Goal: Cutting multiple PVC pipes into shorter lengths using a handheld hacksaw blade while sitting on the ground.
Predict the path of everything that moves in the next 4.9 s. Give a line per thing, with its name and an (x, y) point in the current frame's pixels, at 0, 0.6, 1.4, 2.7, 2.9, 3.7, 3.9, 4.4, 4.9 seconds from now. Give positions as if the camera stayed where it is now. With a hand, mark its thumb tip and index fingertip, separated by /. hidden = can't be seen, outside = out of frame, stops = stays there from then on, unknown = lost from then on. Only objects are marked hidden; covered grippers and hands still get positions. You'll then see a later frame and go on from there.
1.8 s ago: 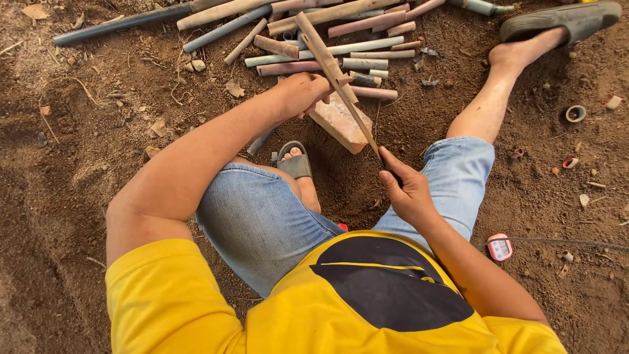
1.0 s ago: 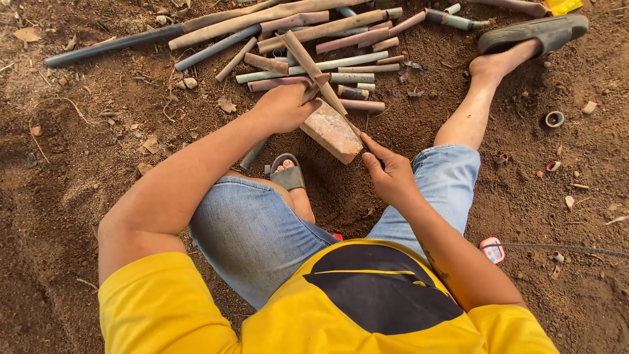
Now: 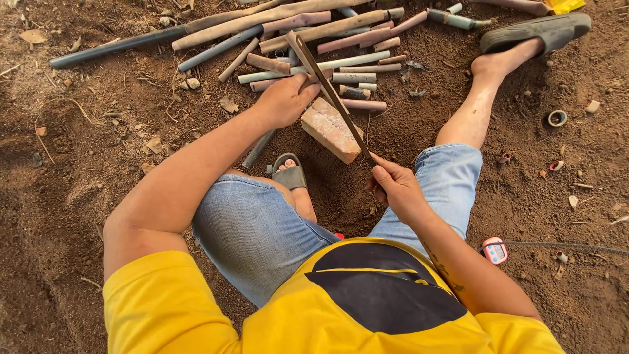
hacksaw blade: (336, 99) (335, 98) (333, 116) (346, 90) (335, 85) (337, 74) (330, 71) (332, 77) (333, 82)
dusty pink PVC pipe with socket end: (311, 84) (309, 75) (310, 90) (321, 79) (327, 86) (330, 85) (330, 84) (332, 92) (331, 101)
left hand: (319, 84)/(313, 88) (316, 88)/(311, 87) (320, 109)/(306, 109) (321, 83)/(312, 99) (331, 98)/(312, 100) (336, 97)/(315, 98) (337, 96)/(315, 100) (335, 106)/(319, 104) (337, 111)/(320, 110)
right hand: (378, 167)/(369, 151) (377, 170)/(370, 154) (365, 170)/(359, 155) (378, 172)/(373, 150) (373, 163)/(364, 143) (371, 154)/(364, 133) (368, 155)/(360, 134) stops

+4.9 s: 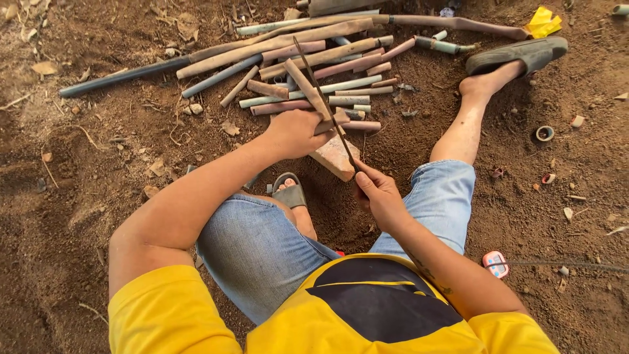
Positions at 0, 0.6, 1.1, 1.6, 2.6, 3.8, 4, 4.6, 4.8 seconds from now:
hacksaw blade: (327, 106) (329, 125) (334, 127) (329, 121) (328, 128) (333, 137) (330, 129) (328, 133) (327, 127)
dusty pink PVC pipe with socket end: (326, 124) (316, 111) (321, 122) (325, 127) (314, 108) (324, 127) (314, 111) (311, 116) (315, 120)
left hand: (332, 133)/(317, 132) (331, 118)/(314, 122) (325, 130)/(308, 130) (331, 137)/(312, 137) (319, 115)/(307, 113) (325, 136)/(310, 134) (319, 119)/(303, 121) (317, 126)/(306, 120) (319, 130)/(307, 125)
right hand: (360, 174)/(352, 158) (356, 173)/(346, 164) (358, 172)/(347, 168) (353, 171)/(342, 164) (349, 182)/(342, 175) (352, 181)/(339, 178) (350, 184)/(338, 183) stops

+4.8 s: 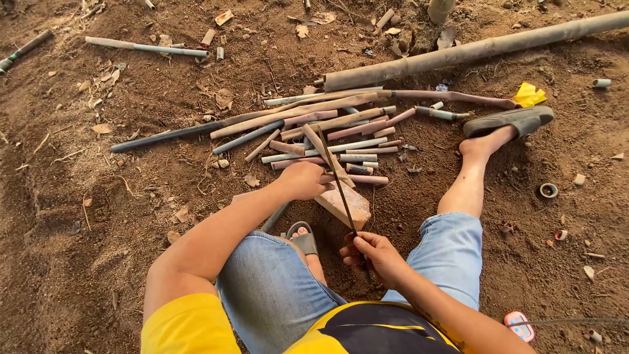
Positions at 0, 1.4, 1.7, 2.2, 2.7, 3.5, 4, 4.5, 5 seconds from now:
left hand: (330, 187)/(320, 182) (322, 185)/(317, 183) (328, 195)/(319, 190) (328, 176)/(320, 174) (329, 198)/(323, 195) (332, 190)/(320, 189) (331, 179)/(327, 183) (327, 177)/(311, 181) (329, 187)/(322, 184)
right hand: (357, 238)/(348, 239) (360, 238)/(348, 239) (359, 237)/(348, 239) (360, 236)/(348, 227) (360, 237)/(352, 225) stops

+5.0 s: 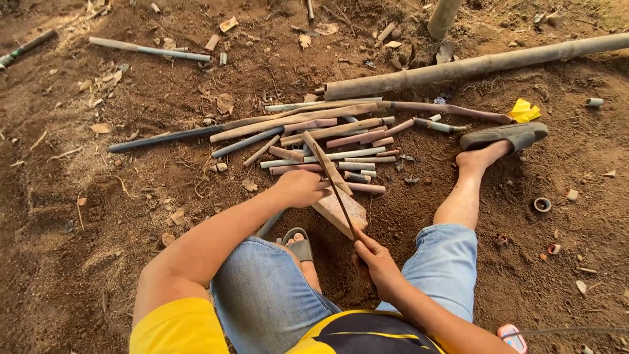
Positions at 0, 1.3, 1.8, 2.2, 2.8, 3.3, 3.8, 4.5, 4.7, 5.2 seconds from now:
left hand: (329, 191)/(323, 189) (328, 191)/(322, 190) (328, 192)/(318, 188) (331, 189)/(316, 189) (327, 190)/(312, 195) (334, 202)/(317, 203) (329, 201)/(318, 199) (330, 186)/(318, 186) (327, 182)/(315, 181) (332, 185)/(321, 183)
right hand: (359, 244)/(352, 229) (362, 243)/(354, 228) (362, 238)/(353, 223) (361, 239)/(354, 226) (361, 242)/(354, 228) (361, 241)/(353, 227) (360, 242)/(352, 227) (368, 246)/(364, 219) (372, 246)/(366, 218) (369, 246)/(362, 212)

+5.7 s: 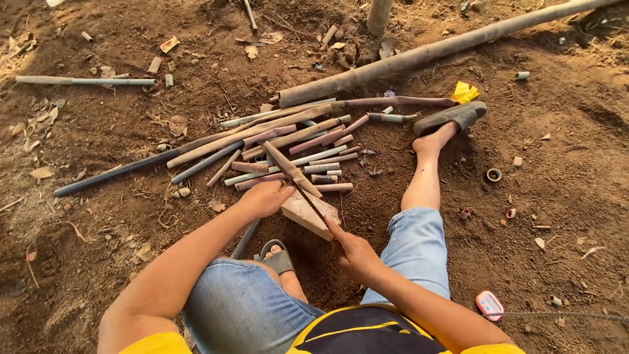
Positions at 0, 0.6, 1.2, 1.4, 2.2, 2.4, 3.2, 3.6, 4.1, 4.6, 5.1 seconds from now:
dusty pink PVC pipe with socket end: (290, 186) (294, 189) (289, 179) (295, 192) (294, 191) (288, 185) (287, 188) (284, 185) (292, 193) (287, 185) (302, 196)
left hand: (292, 188)/(283, 192) (297, 192)/(283, 199) (292, 186)/(279, 189) (299, 198)/(284, 203) (297, 197)/(284, 200) (290, 191)/(280, 193) (291, 189)/(284, 197) (286, 187)/(278, 195) (294, 193)/(284, 202) (289, 186)/(281, 194) (303, 202)/(287, 207)
right hand: (340, 245)/(327, 214) (336, 246)/(322, 217) (329, 258)/(321, 224) (326, 259)/(321, 224) (322, 259)/(323, 222) (323, 257)/(323, 223) (320, 260)/(323, 223) (321, 262)/(324, 225) (325, 259)/(324, 224) (321, 261)/(322, 222) (331, 275)/(334, 235)

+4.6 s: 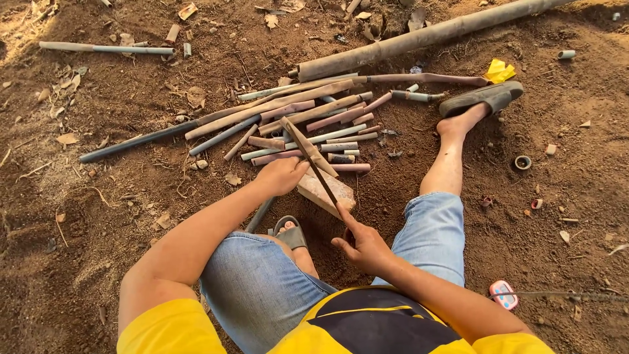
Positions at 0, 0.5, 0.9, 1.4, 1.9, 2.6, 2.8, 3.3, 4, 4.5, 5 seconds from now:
hacksaw blade: (316, 169) (323, 176) (317, 175) (320, 175) (316, 171) (319, 174) (331, 180) (323, 167) (312, 166) (321, 185) (319, 178)
dusty pink PVC pipe with socket end: (304, 163) (318, 175) (307, 170) (307, 167) (305, 161) (308, 167) (302, 162) (310, 170) (304, 166) (300, 170) (312, 179)
left hand: (306, 164)/(297, 172) (319, 181)/(303, 186) (306, 177)/(291, 178) (304, 173)/(290, 173) (302, 170)/(298, 161) (318, 171)/(315, 174) (311, 167)/(303, 168) (311, 179)/(310, 163) (305, 171)/(298, 172) (306, 169)/(296, 172) (316, 182)/(306, 183)
right hand: (335, 242)/(338, 203) (344, 256)/(349, 216) (337, 264)/(342, 220) (335, 261)/(343, 217) (339, 261)/(343, 216) (363, 241)/(354, 221) (369, 249)/(359, 227) (369, 243)/(362, 221) (356, 233)/(348, 215) (359, 231)/(347, 225) (350, 228)/(337, 228)

